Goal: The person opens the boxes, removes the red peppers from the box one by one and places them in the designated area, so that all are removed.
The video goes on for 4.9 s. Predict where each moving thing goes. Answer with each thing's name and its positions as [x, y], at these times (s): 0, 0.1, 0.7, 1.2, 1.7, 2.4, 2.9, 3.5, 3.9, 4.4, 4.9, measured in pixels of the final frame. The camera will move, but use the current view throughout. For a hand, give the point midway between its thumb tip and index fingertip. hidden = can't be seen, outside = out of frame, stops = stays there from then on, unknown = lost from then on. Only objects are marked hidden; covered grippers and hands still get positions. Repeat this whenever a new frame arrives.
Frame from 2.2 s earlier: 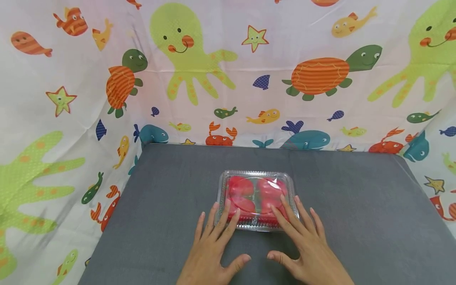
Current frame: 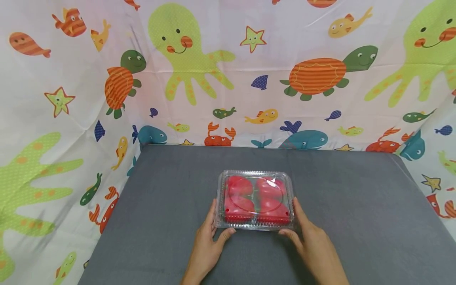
left hand: [226, 213] [226, 213] [226, 211] [223, 208] [222, 205] stops
right hand: [288, 213] [288, 213] [288, 213] [288, 214] [289, 215] [293, 215] [294, 214] [299, 204] [300, 196] [301, 188] [301, 180]

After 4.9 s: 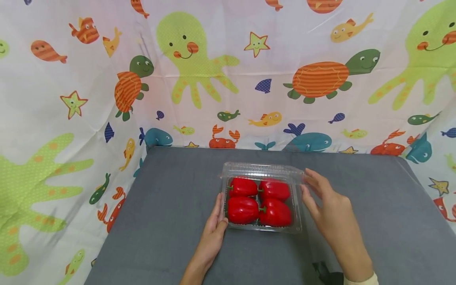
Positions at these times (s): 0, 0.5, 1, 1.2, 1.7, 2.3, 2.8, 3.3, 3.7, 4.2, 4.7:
clear plastic clamshell box: [261, 197] [261, 195] [261, 190] [262, 190] [262, 188] [262, 186] [262, 185] stops
right hand: [304, 182] [303, 173] [305, 163] [305, 160] [304, 155] [302, 151] [300, 149] [299, 147] [297, 149] [295, 151] [294, 155]

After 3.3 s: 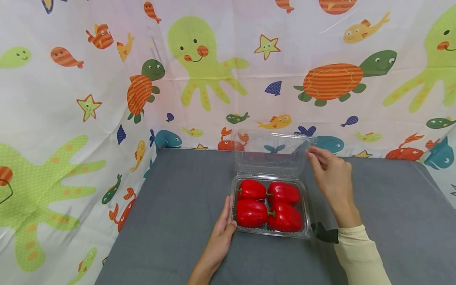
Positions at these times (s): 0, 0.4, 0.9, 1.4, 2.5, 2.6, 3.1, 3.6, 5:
right hand: [310, 151] [307, 153] [306, 155] [305, 158] [303, 162] [303, 162] [303, 164] [303, 165] [292, 188]

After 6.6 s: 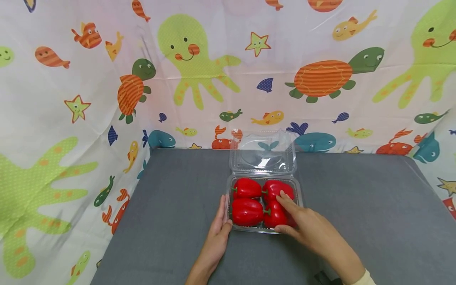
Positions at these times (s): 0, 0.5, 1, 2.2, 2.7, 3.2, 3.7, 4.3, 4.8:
red bell pepper: [278, 215] [278, 215] [278, 214] [280, 213] [282, 211] [287, 205] [295, 198] [304, 191] [310, 187]
right hand: [276, 211] [276, 212] [277, 213] [278, 212] [281, 210] [287, 205] [294, 199] [302, 192] [307, 188]

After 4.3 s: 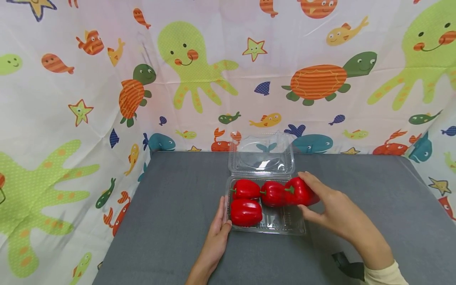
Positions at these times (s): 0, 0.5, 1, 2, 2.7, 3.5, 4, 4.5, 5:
red bell pepper: [301, 192] [307, 187] [311, 184] stops
right hand: [300, 193] [304, 188] [309, 186] [312, 183] [313, 183] [313, 184] [310, 185] stops

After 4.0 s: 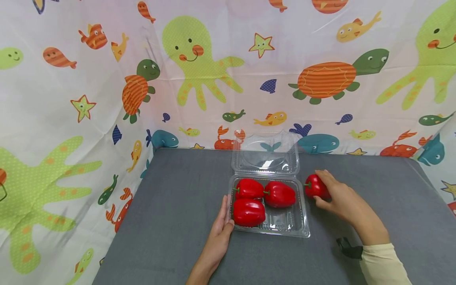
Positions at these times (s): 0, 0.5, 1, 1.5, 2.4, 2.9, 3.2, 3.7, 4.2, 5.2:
right hand: [315, 186] [314, 184] [313, 183] [313, 184] [306, 183] [290, 188] [282, 193] [268, 203] [257, 209] [248, 212]

